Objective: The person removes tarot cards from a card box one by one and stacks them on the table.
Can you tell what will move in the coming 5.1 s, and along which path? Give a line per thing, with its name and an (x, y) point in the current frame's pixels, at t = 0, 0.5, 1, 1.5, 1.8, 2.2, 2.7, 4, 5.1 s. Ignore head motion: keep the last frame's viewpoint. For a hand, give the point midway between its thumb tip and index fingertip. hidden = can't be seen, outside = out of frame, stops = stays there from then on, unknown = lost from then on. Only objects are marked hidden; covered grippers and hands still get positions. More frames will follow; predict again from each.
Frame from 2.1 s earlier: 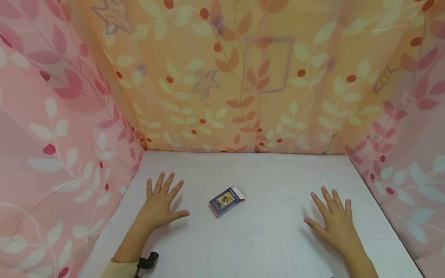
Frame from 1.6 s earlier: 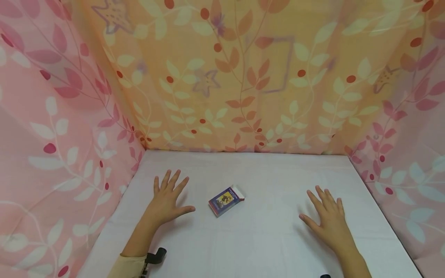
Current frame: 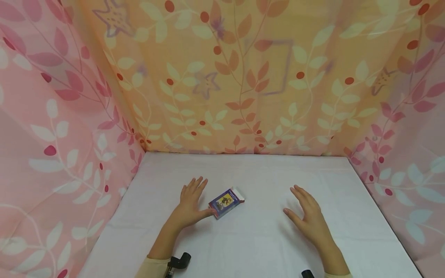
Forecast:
left hand: (210, 196) (213, 199) (215, 203) (217, 207) (217, 208) (217, 208) (214, 208) (219, 210) (221, 211)
right hand: (288, 201) (284, 199) (277, 199) (273, 200) (272, 201) (267, 204) (261, 204) (242, 200) (241, 203)

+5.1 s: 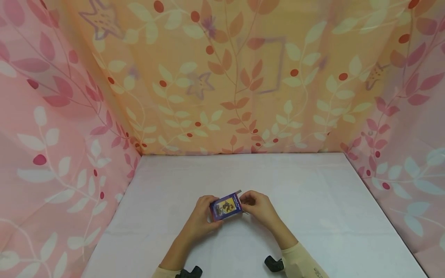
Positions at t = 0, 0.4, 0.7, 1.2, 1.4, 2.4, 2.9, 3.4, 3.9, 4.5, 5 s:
dark striped tarot card: hidden hidden (238, 198) (240, 200) (241, 199) (244, 194) (246, 192) (247, 189) (251, 187) (257, 183) (259, 185)
right hand: (240, 204) (241, 205) (241, 203) (244, 201) (246, 198) (254, 192) (256, 188) (259, 183) (264, 176) (267, 171) (266, 172)

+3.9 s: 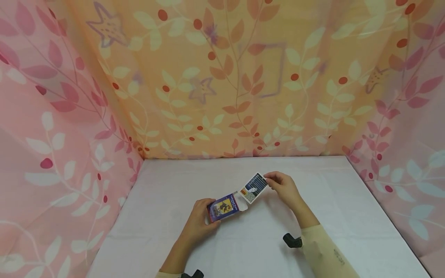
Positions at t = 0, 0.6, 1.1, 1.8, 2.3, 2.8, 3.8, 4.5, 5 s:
dark striped tarot card: (254, 188) (259, 185) (261, 187) (264, 190) stops
right hand: (266, 179) (269, 174) (268, 175) (268, 179) (268, 180) (268, 179) (266, 177) (251, 193) (245, 201)

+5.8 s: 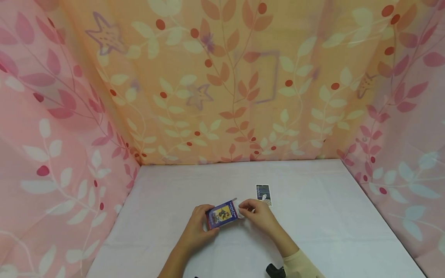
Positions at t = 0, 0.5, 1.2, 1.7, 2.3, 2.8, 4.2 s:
right hand: (239, 210) (236, 213) (236, 215) (237, 215) (238, 213) (239, 212) (248, 202)

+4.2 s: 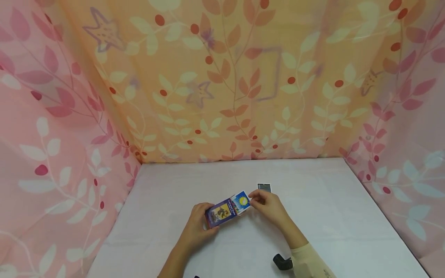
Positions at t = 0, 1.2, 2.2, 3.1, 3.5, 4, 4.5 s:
blue and yellow moon tarot card: (241, 202) (249, 196) (261, 190) (264, 190) stops
right hand: (249, 201) (263, 191) (272, 181) (273, 179) (272, 178) stops

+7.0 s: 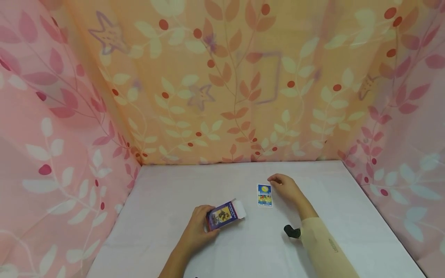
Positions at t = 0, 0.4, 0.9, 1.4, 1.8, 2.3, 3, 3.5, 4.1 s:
right hand: (270, 182) (266, 187) (255, 201) (249, 211) (247, 215) (243, 219) (241, 220) stops

